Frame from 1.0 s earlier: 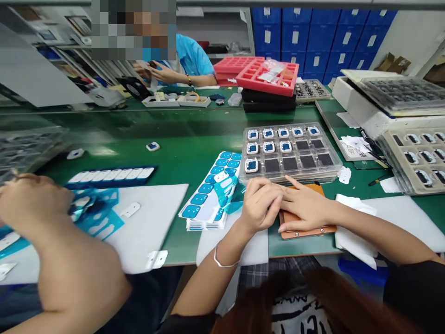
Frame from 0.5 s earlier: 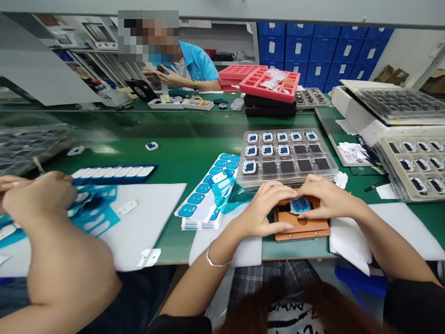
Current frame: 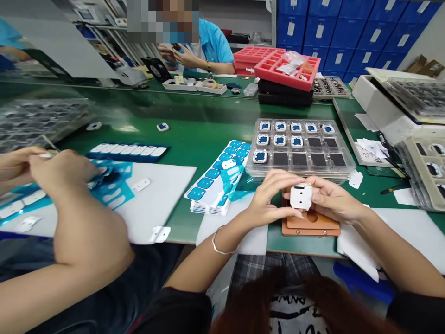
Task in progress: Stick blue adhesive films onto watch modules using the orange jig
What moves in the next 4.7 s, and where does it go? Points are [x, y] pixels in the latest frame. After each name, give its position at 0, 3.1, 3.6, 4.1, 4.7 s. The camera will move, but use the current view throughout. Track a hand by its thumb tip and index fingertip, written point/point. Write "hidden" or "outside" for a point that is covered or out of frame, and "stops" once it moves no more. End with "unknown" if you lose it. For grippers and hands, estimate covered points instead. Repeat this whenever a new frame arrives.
white watch module with blue center: [301, 196] [221, 117] [226, 128] [204, 138] [204, 138]
translucent blue film sheet: [232, 176] [232, 176] [232, 176] [231, 178] [233, 199]
small adhesive film with white backing: [229, 164] [229, 164] [229, 164] [230, 166] [242, 164]
left hand: [306, 224]/[306, 180] [217, 114]/[214, 116] [223, 131]/[219, 131] [234, 176]/[223, 164] [243, 165]/[230, 165]

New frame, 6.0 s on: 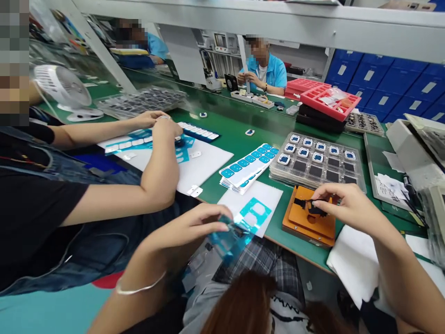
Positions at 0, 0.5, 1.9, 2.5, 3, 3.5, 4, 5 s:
white watch module with blue center: [284, 160] [284, 160] [286, 162] [302, 179] [305, 186] [317, 194] [310, 189] [319, 199]
translucent blue film sheet: [236, 234] [189, 246] hidden hidden hidden hidden hidden hidden
left hand: [231, 228]/[230, 229] [193, 249]/[186, 256] [290, 165]/[281, 167] [298, 203]/[299, 167] [304, 210]/[306, 172] [293, 186]/[306, 172] [310, 201]/[315, 185] [296, 168]/[310, 177]
right hand: [315, 202]/[313, 205] [314, 204]/[315, 205] [308, 187]/[309, 187] [305, 183]/[304, 182] [305, 190]/[312, 184] [314, 200]/[313, 189] [304, 184]/[313, 183] [319, 203]/[322, 201]

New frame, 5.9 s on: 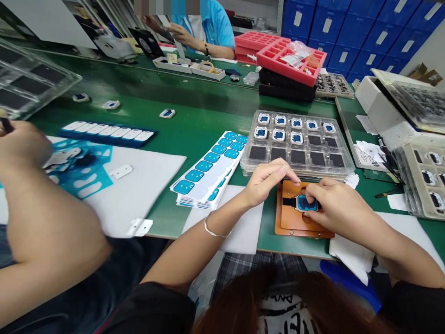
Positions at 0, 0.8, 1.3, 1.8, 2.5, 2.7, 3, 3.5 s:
white watch module with blue center: [306, 202] [306, 203] [300, 203] [304, 201] [308, 199] [298, 183] [292, 182] [292, 184]
left hand: [287, 169]/[300, 187] [291, 170]/[299, 188] [260, 154]/[277, 176] [256, 150]/[271, 173] [280, 194]/[292, 163] [297, 216]/[301, 165] [303, 214]/[305, 167] [302, 212]/[308, 168]
right hand: [312, 210]/[311, 204] [311, 211]/[310, 205] [281, 226]/[276, 164] [273, 225]/[263, 182] [304, 206]/[303, 192] [300, 191]/[301, 172] [298, 183]/[293, 173] [301, 183]/[298, 180]

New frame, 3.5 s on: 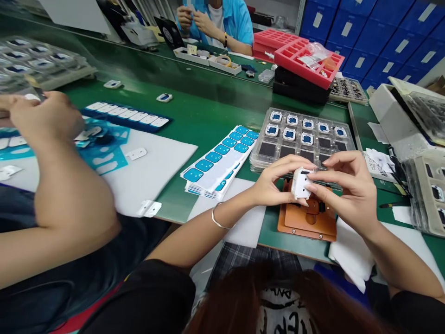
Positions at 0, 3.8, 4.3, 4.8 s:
white watch module with blue center: [301, 184] [209, 109] stops
blue strip of white adhesive films: hidden [148, 78] [225, 151] [244, 137]
left hand: [308, 212]/[319, 170] [109, 83]/[112, 83] [197, 181]/[206, 177] [248, 147]/[253, 143]

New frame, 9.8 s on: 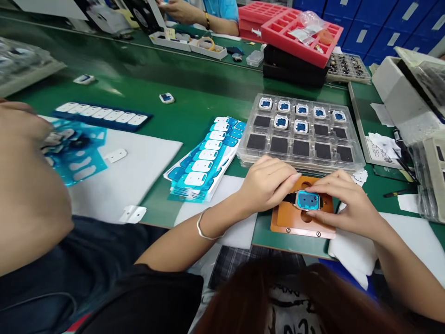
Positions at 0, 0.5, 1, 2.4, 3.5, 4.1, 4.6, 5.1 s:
white watch module with blue center: [307, 200] [306, 200] [300, 205] [303, 193] [303, 204] [291, 187] [290, 191] [253, 116]
small adhesive film with white backing: hidden hidden hidden [304, 193] [302, 204] [369, 171] [357, 178] [356, 179]
left hand: [297, 176]/[297, 181] [298, 178]/[298, 182] [274, 171]/[280, 175] [308, 224]/[316, 175] [308, 236]/[315, 192] [265, 216]/[293, 173] [256, 206]/[292, 174] [233, 100]/[250, 112]
right hand: [307, 211]/[303, 192] [304, 211]/[305, 195] [282, 229]/[271, 182] [315, 188]/[306, 180] [307, 195]/[310, 200] [372, 163]/[372, 163] [357, 173]/[359, 170] [359, 174]/[357, 176]

